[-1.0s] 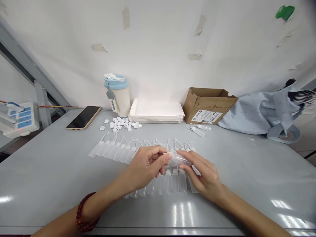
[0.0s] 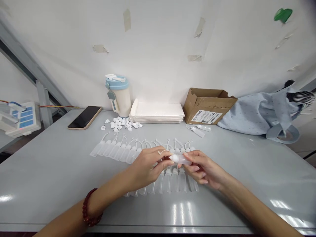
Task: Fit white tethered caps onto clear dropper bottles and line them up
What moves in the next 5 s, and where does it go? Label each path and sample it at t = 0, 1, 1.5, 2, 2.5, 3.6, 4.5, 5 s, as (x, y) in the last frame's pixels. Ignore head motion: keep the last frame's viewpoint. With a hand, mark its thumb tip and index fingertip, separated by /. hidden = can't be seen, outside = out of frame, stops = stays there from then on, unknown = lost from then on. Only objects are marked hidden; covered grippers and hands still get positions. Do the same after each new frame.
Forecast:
clear dropper bottle with white tether: (180, 159) (199, 129) (201, 131) stops
clear dropper bottle with white tether: (193, 149) (193, 149) (193, 149) (197, 157) (202, 143) (185, 167) stops
small white cap: hidden (131, 131) (135, 131) (140, 134) (148, 136) (175, 154) (178, 163) (176, 160)
left hand: (172, 161)/(174, 162) (132, 132)/(134, 132) (136, 132)/(137, 130) (140, 135)/(142, 133) (149, 137)/(150, 135) (178, 156)/(178, 153) (178, 164)/(181, 163) (177, 161)/(177, 158)
right hand: (182, 153)/(183, 168) (202, 128)/(201, 125) (198, 161)/(191, 146) (197, 164)/(192, 151) (203, 153)/(199, 136) (179, 155)/(182, 164) (183, 149)/(184, 171) (182, 157)/(179, 160)

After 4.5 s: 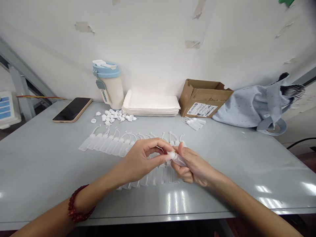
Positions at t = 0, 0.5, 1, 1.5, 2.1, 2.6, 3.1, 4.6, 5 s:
clear dropper bottle with white tether: (180, 160) (181, 157) (178, 156) (179, 157) (178, 159) (180, 160) (180, 160) (172, 150) (175, 148)
small white cap: (171, 155) (170, 152) (169, 153) (170, 154) (170, 155) (171, 157) (172, 159) (165, 149) (165, 147)
left hand: (172, 156)/(174, 155) (170, 153)/(171, 150) (172, 155)/(171, 151) (172, 154)/(173, 152) (171, 158)/(174, 158) (172, 159)/(177, 157) (170, 161)/(176, 160) (166, 151)/(168, 155) (168, 150)/(169, 156)
right hand: (177, 141)/(178, 163) (176, 149)/(173, 152) (174, 145)/(177, 156) (175, 143)/(176, 155) (174, 149)/(177, 155) (175, 141)/(180, 155) (175, 144)/(179, 155) (177, 148)/(173, 154) (177, 150)/(171, 145)

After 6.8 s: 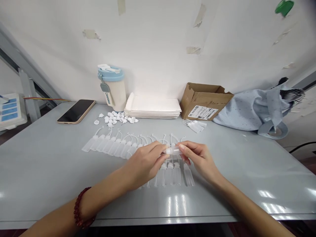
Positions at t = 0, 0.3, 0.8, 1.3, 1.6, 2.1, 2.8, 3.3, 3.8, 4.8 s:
clear dropper bottle with white tether: (174, 151) (199, 120) (197, 124) (197, 126) stops
clear dropper bottle with white tether: hidden (186, 151) (186, 151) (186, 151) (186, 151) (186, 151) (194, 133) (194, 140) (183, 158) (184, 165)
small white cap: (167, 151) (195, 117) (193, 122) (192, 123) hidden hidden hidden hidden hidden hidden
small white cap: hidden hidden hidden hidden (131, 123) (132, 123) (144, 125) (160, 143) (170, 152) (175, 160)
left hand: (166, 155)/(169, 151) (149, 133)/(150, 127) (126, 121)/(130, 118) (131, 123)/(134, 121) (132, 124)/(133, 125) (134, 124)/(131, 126) (148, 126)/(142, 129) (167, 145)/(163, 147) (173, 153)/(176, 154) (173, 163)/(180, 163)
right hand: (181, 144)/(178, 153) (202, 121)/(199, 121) (203, 122)/(200, 118) (197, 126)/(195, 124) (190, 136)/(188, 135) (191, 159)/(182, 143) (194, 144)/(192, 128) (191, 136)/(190, 136) (179, 150)/(177, 155) (179, 154)/(173, 150)

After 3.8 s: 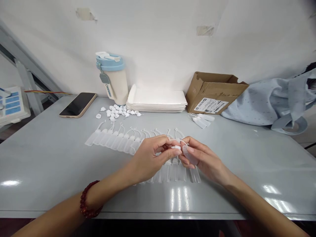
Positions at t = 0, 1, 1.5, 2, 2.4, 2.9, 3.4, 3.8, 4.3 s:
clear dropper bottle with white tether: (190, 155) (192, 162) (186, 155) (182, 151) (183, 147) (184, 149) (182, 150) stops
small white cap: (176, 148) (181, 157) (176, 151) (173, 150) (173, 144) (175, 147) (173, 149) stops
left hand: (180, 150)/(182, 151) (179, 160)/(186, 160) (178, 153)/(181, 154) (175, 153)/(177, 154) (174, 146)/(173, 156) (174, 146)/(177, 151) (174, 152)/(172, 162) (176, 153)/(176, 159) (175, 153)/(168, 168)
right hand: (186, 146)/(183, 152) (186, 150)/(178, 146) (181, 161)/(180, 145) (186, 152)/(175, 149) (187, 151)/(178, 141) (188, 152)/(179, 142) (188, 151)/(178, 151) (188, 143)/(179, 152) (187, 152)/(176, 150)

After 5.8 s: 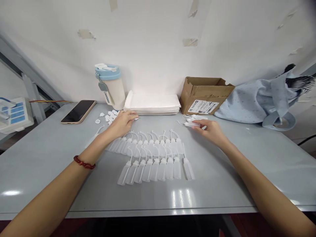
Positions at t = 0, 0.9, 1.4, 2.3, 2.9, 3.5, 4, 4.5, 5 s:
clear dropper bottle with white tether: (189, 169) (189, 169) (189, 169) (189, 170) (191, 149) (178, 145) (174, 150) (178, 150) (180, 151)
small white cap: (136, 118) (133, 122) (132, 120) (137, 121) (146, 126) (163, 142) (166, 144) (168, 146) (171, 149)
left hand: (133, 119)/(139, 119) (134, 123)/(135, 125) (133, 123)/(133, 121) (139, 123)/(138, 121) (150, 128)/(146, 124) (167, 144)/(164, 139) (169, 145)/(168, 141) (171, 149)/(171, 146) (171, 152)/(173, 149)
right hand: (193, 126)/(192, 124) (199, 127)/(198, 125) (191, 155)/(201, 162) (191, 184)/(188, 165) (194, 161)/(186, 139) (177, 152)/(176, 137) (174, 158)/(172, 146) (179, 154)/(176, 150) (179, 151)/(173, 152)

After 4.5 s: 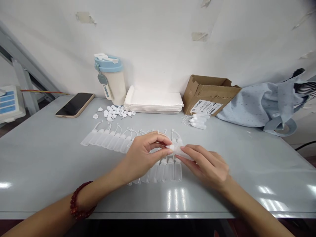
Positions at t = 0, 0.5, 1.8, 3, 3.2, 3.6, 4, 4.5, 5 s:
clear dropper bottle with white tether: (181, 152) (183, 154) (182, 154) (183, 156) (183, 157) (185, 156) (182, 154) (183, 157) (182, 159)
small white cap: (171, 147) (174, 152) (172, 151) (172, 153) (172, 155) (175, 156) (171, 153) (173, 156) (173, 158)
left hand: (174, 151)/(174, 147) (174, 154)/(177, 151) (175, 154)/(173, 164) (174, 155)/(168, 170) (173, 157)/(164, 173) (170, 160)/(168, 165) (174, 156)/(170, 167) (173, 161)/(168, 170) (170, 160)/(165, 170)
right hand: (181, 156)/(178, 151) (182, 153)/(176, 154) (184, 156)/(178, 151) (181, 159)/(174, 149) (181, 162)/(173, 152) (181, 156)/(174, 157) (180, 158)/(173, 149) (181, 159)/(178, 161) (180, 157)/(186, 169)

